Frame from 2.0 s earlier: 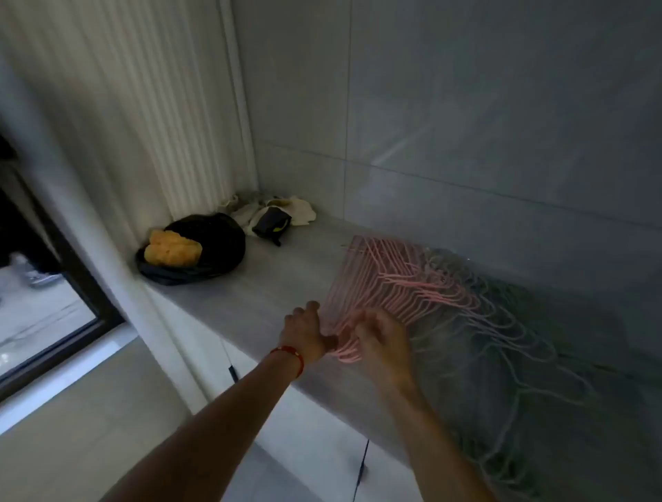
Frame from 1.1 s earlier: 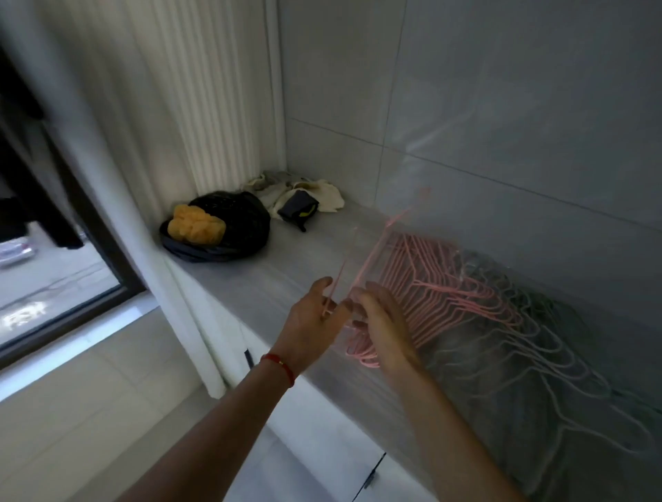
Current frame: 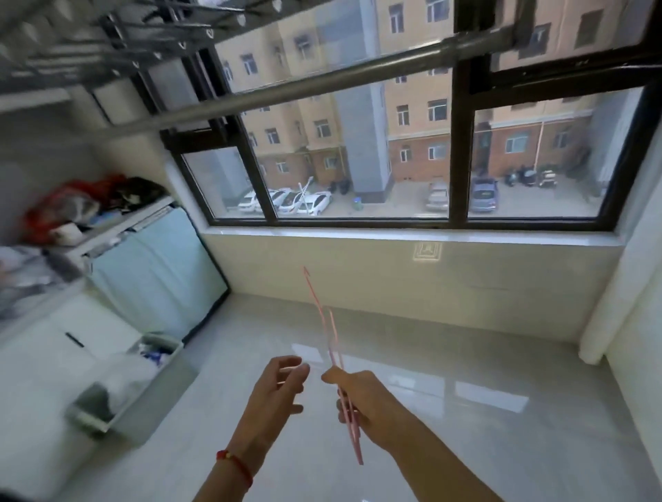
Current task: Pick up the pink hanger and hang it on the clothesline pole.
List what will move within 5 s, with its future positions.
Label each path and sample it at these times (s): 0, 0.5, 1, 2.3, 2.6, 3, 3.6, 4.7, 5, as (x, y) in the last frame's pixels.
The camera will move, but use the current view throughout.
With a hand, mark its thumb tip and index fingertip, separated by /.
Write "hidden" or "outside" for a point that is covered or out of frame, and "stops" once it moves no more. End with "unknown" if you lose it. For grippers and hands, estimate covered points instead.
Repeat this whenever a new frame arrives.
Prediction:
pink clothes hanger: (336, 357) (140, 294) (37, 252) (13, 214) (21, 215) (30, 216) (28, 210) stops
left hand: (304, 364)/(304, 361) (117, 313)/(131, 321) (1, 261)/(43, 267) outside outside outside outside (652, 307)/outside outside
right hand: (320, 381)/(330, 394) (115, 300)/(149, 308) (18, 259)/(36, 280) (15, 250)/(5, 245) (16, 250)/(8, 245) (15, 250)/(6, 245) (37, 247)/(28, 240) outside outside

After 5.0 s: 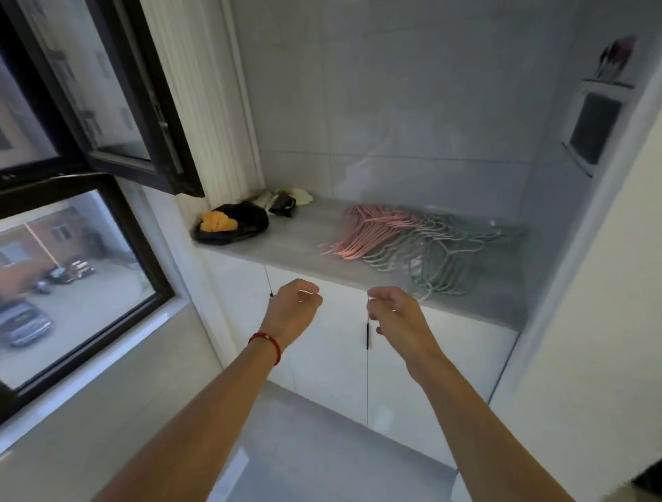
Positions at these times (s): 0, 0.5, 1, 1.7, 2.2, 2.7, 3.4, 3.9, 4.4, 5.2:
pink clothes hanger: hidden hidden (344, 223) (298, 220) (190, 445) hidden hidden hidden hidden hidden
left hand: (315, 297)/(319, 290) (334, 250)/(326, 242) (346, 244)/(323, 237) (305, 239)/(304, 247) (201, 478)/(200, 483) unknown
right hand: (371, 304)/(366, 292) (365, 237)/(363, 234) (360, 232)/(357, 228) (296, 235)/(289, 244) (172, 472)/(192, 486) unknown

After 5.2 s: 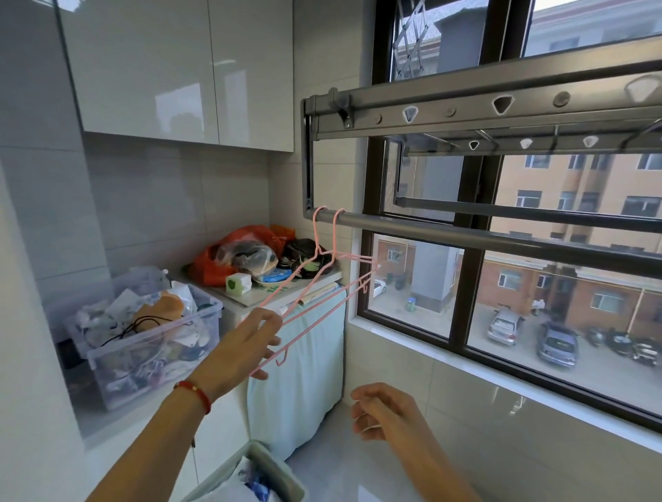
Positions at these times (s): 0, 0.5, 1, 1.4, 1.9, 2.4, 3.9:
left hand: (279, 313)/(282, 320) (377, 391)/(383, 390) outside unknown
right hand: (365, 402)/(351, 401) (418, 445)/(411, 428) outside unknown

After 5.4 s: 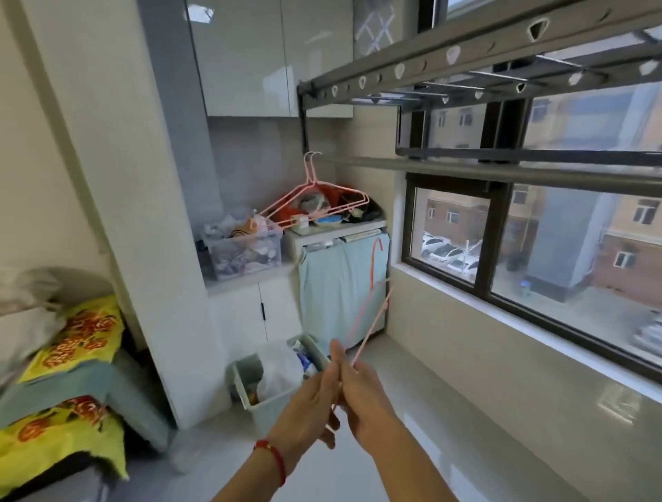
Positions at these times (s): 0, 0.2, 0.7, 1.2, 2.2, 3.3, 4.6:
pink clothes hanger: (368, 319) (334, 253) (290, 195) (281, 186) (284, 188) (336, 209) (336, 209)
left hand: (338, 356)/(352, 377) (305, 286)/(323, 305) (265, 205)/(282, 217) (273, 195)/(286, 203) (278, 204)/(288, 211) (459, 349)/(470, 355) unknown
right hand: (332, 341)/(324, 366) (332, 284)/(320, 307) (328, 252)/(322, 250) (302, 233)/(298, 230) (306, 239)/(300, 236) (483, 376)/(483, 365) unknown

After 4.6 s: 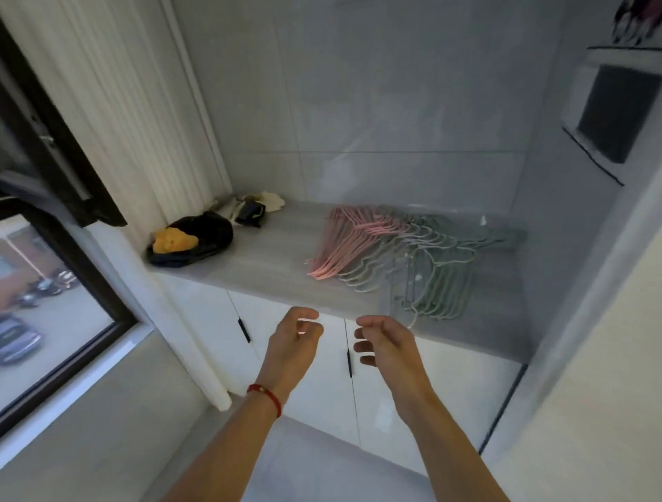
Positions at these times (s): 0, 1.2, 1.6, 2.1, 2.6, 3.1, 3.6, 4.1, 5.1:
pink clothes hanger: hidden (330, 239) (261, 266) outside hidden hidden hidden hidden hidden
left hand: (315, 324)/(319, 314) (321, 240)/(308, 232) (257, 287)/(254, 285) outside unknown
right hand: (368, 329)/(357, 324) (340, 244)/(334, 242) (264, 275)/(251, 286) outside unknown

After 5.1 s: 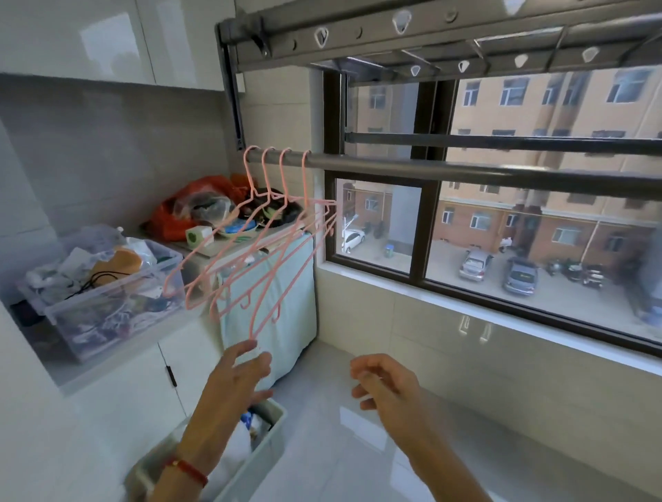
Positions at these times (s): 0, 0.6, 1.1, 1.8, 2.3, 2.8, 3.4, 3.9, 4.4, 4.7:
left hand: (275, 357)/(263, 346) outside unknown
right hand: (366, 371)/(353, 371) outside unknown

